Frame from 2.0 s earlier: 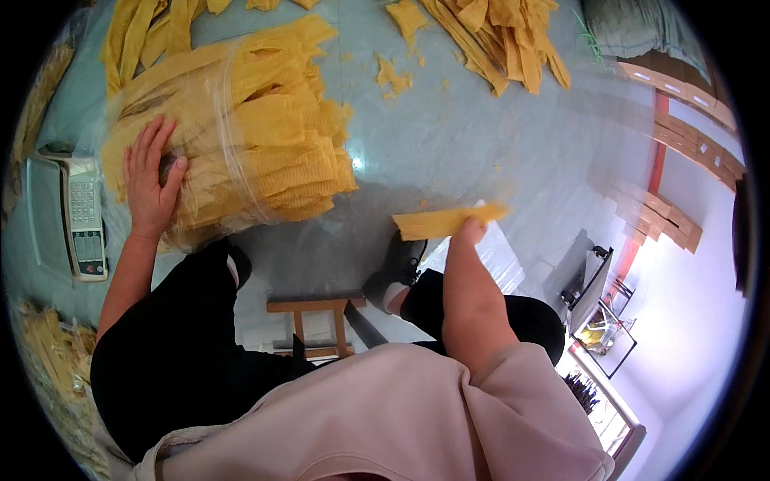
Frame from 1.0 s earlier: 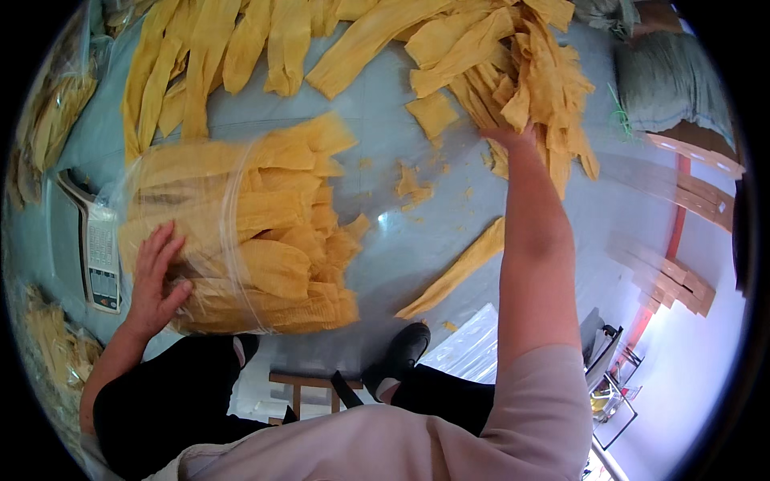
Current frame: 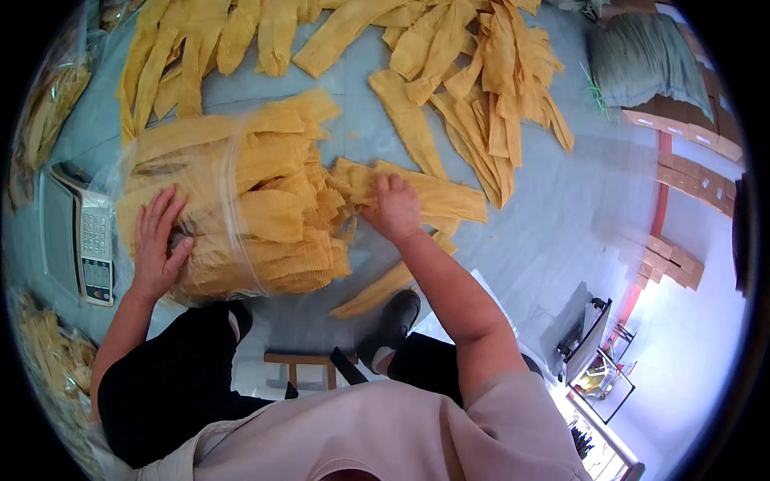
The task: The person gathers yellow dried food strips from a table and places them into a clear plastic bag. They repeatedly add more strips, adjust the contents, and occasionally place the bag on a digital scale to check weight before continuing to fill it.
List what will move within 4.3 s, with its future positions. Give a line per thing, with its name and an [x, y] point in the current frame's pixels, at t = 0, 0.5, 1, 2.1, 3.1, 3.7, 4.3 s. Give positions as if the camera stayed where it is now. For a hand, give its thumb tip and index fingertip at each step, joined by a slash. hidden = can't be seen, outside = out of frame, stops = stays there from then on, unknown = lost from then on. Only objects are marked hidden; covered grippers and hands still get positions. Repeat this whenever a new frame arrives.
clear plastic bag of yellow strips: [231, 202] [230, 211] [237, 207] [249, 207] [246, 199] [244, 193] [228, 204]
bunch of short yellow strips: [415, 192] [395, 194] [430, 225] [442, 228] [506, 216] stops
bunch of long yellow strips: hidden hidden hidden hidden [501, 98] [476, 89] [409, 144]
right hand: [373, 206]/[384, 174] [434, 217]/[443, 190] [471, 236]/[473, 222] [411, 254]/[398, 230] [474, 151]/[497, 145] [432, 131]/[445, 128] [414, 208]/[412, 197]

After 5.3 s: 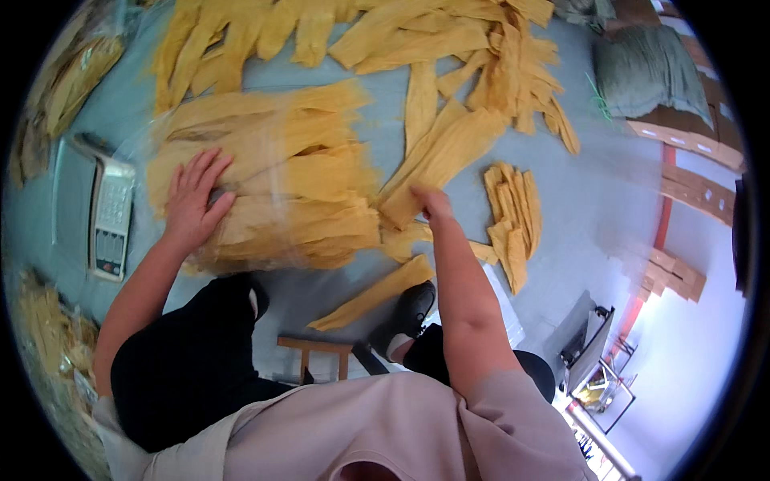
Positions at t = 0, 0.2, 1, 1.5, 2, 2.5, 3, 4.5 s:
clear plastic bag of yellow strips: [262, 180] [259, 183] [234, 179] [252, 185] [255, 182] [266, 181] stops
bunch of long yellow strips: [439, 162] [441, 178] [368, 149] [328, 149] [270, 178] [270, 178] hidden hidden
thick stack of yellow strips: [415, 38] [415, 38] [415, 38] [415, 38] [415, 38] [415, 38] [433, 76] [426, 128]
left hand: [230, 195]/[226, 160] [260, 189]/[245, 171] [271, 192]/[265, 194] [159, 136]/[162, 132] [149, 153]/[150, 143] [175, 175]/[172, 150] [169, 178]/[168, 153] [224, 187]/[232, 163]
right hand: [413, 190]/[419, 191] [444, 190]/[440, 183] [291, 200]/[288, 203] [436, 82]/[434, 82] [386, 124]/[390, 115] [371, 83]/[382, 62] [405, 144]/[388, 112] [411, 118]/[448, 114]

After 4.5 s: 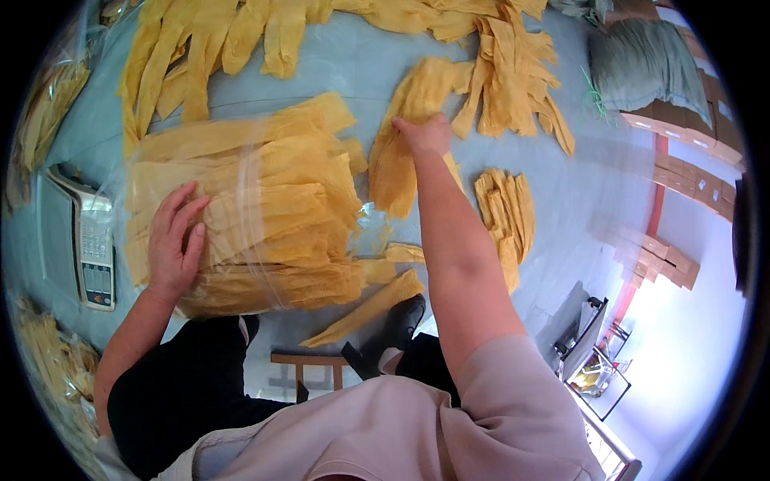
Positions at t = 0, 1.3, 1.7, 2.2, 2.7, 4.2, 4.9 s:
thick stack of yellow strips: [411, 132] [266, 261] [269, 263] outside outside [343, 291] [369, 234]
flat yellow dried strip: [304, 159] [304, 159] [434, 203] outside outside hidden hidden
left hand: [197, 228]/[202, 201] [242, 219]/[250, 191] [230, 215]/[236, 187] [450, 472]/outside outside [239, 165]/[246, 165] [271, 191]/[261, 182]
right hand: [395, 125]/[435, 118] [399, 154]/[389, 142] [410, 211]/[416, 205] [536, 399]/[525, 372] [452, 433]/[431, 440] [369, 263]/[359, 229] [421, 223]/[401, 183]

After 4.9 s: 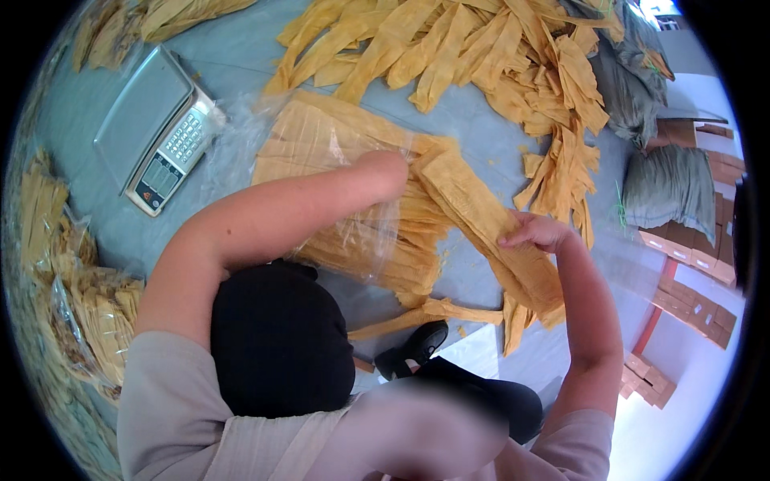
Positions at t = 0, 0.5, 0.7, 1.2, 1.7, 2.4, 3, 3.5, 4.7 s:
clear plastic bag of yellow strips: [349, 198] [342, 195] [339, 197] [338, 185] [338, 185] [336, 184] [336, 188] [336, 199] [196, 93]
thick stack of yellow strips: [491, 228] [480, 192] [477, 191] [399, 155] [360, 140] [360, 140] hidden hidden hidden
left hand: [397, 185]/[387, 176] [401, 161]/[392, 157] [405, 160]/[402, 147] [243, 101]/[236, 89] [170, 151]/[176, 148] [249, 152]/[250, 146] [253, 199]/[257, 205] [153, 157]/[164, 123] [233, 166]/[266, 135]
right hand: [501, 244]/[487, 218] [500, 208]/[478, 198] [493, 205]/[472, 195] [471, 158]/[472, 148] [472, 173]/[485, 163] [469, 198]/[496, 180] [415, 205]/[411, 208] [410, 236]/[405, 230] [83, 197]/[90, 165]

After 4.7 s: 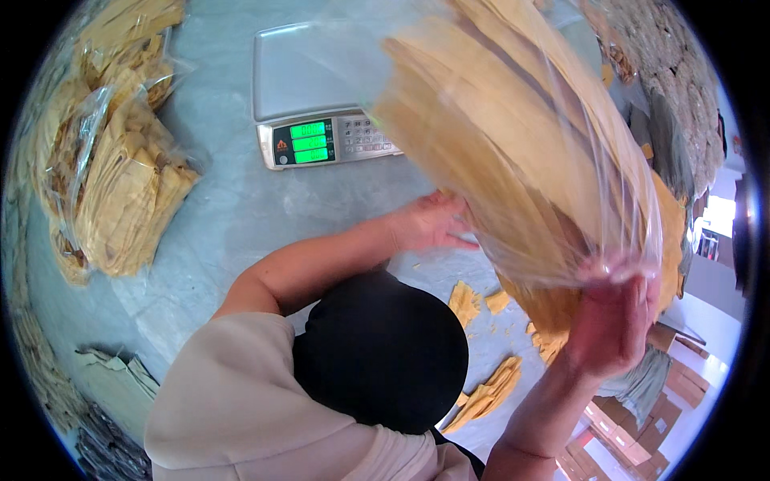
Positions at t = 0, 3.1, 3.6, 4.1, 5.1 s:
clear plastic bag of yellow strips: [529, 156] [352, 45] stops
small wooden stool: hidden [341, 360] [359, 352] [377, 343] [377, 343]
few long yellow strips: hidden [525, 127] [525, 127] [525, 127] [537, 107]
right hand: [642, 296]/[634, 268] [323, 359]/[315, 348] [372, 336]/[366, 320] [416, 310]/[413, 298] [539, 215]/[538, 214]

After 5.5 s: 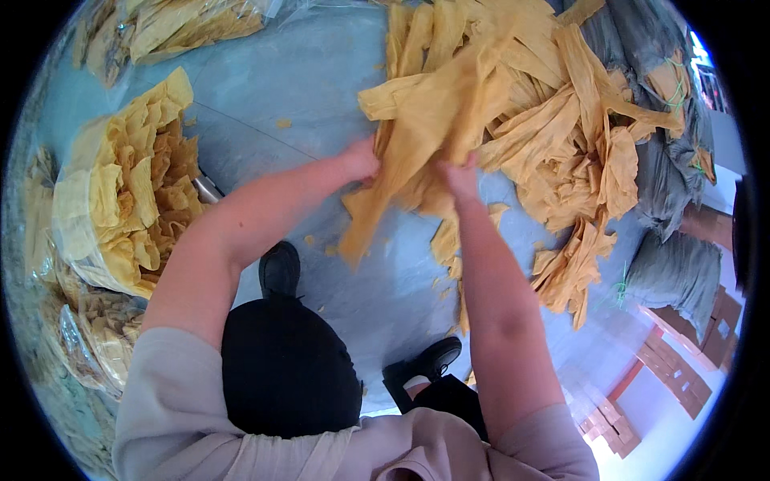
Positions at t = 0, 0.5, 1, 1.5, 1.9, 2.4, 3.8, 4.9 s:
long wide yellow dried strip: [415, 138] [399, 230] [395, 243] [375, 281] [389, 251] [328, 321] [300, 268] [312, 270]
yellow dried strip: [469, 126] [467, 239] [457, 246] [457, 246] [457, 246] [457, 246] [457, 246] hidden
few long yellow strips: [403, 84] [365, 190] [364, 199] [373, 209] [373, 209] hidden hidden hidden
short yellow dried strip: hidden hidden hidden hidden hidden hidden [532, 329] [526, 366]
left hand: [385, 173]/[389, 153] [340, 254]/[346, 241] [335, 251]/[342, 200] [352, 257]/[349, 255] [339, 259]/[319, 268] [301, 299]/[290, 293] [300, 226]/[303, 212] [312, 233]/[312, 220]
right hand: [437, 159]/[457, 150] [449, 268]/[486, 256] [391, 264]/[412, 233] [386, 261]/[371, 257] [345, 294]/[355, 258] [325, 352]/[316, 328] [522, 351]/[536, 340] [470, 296]/[483, 288]

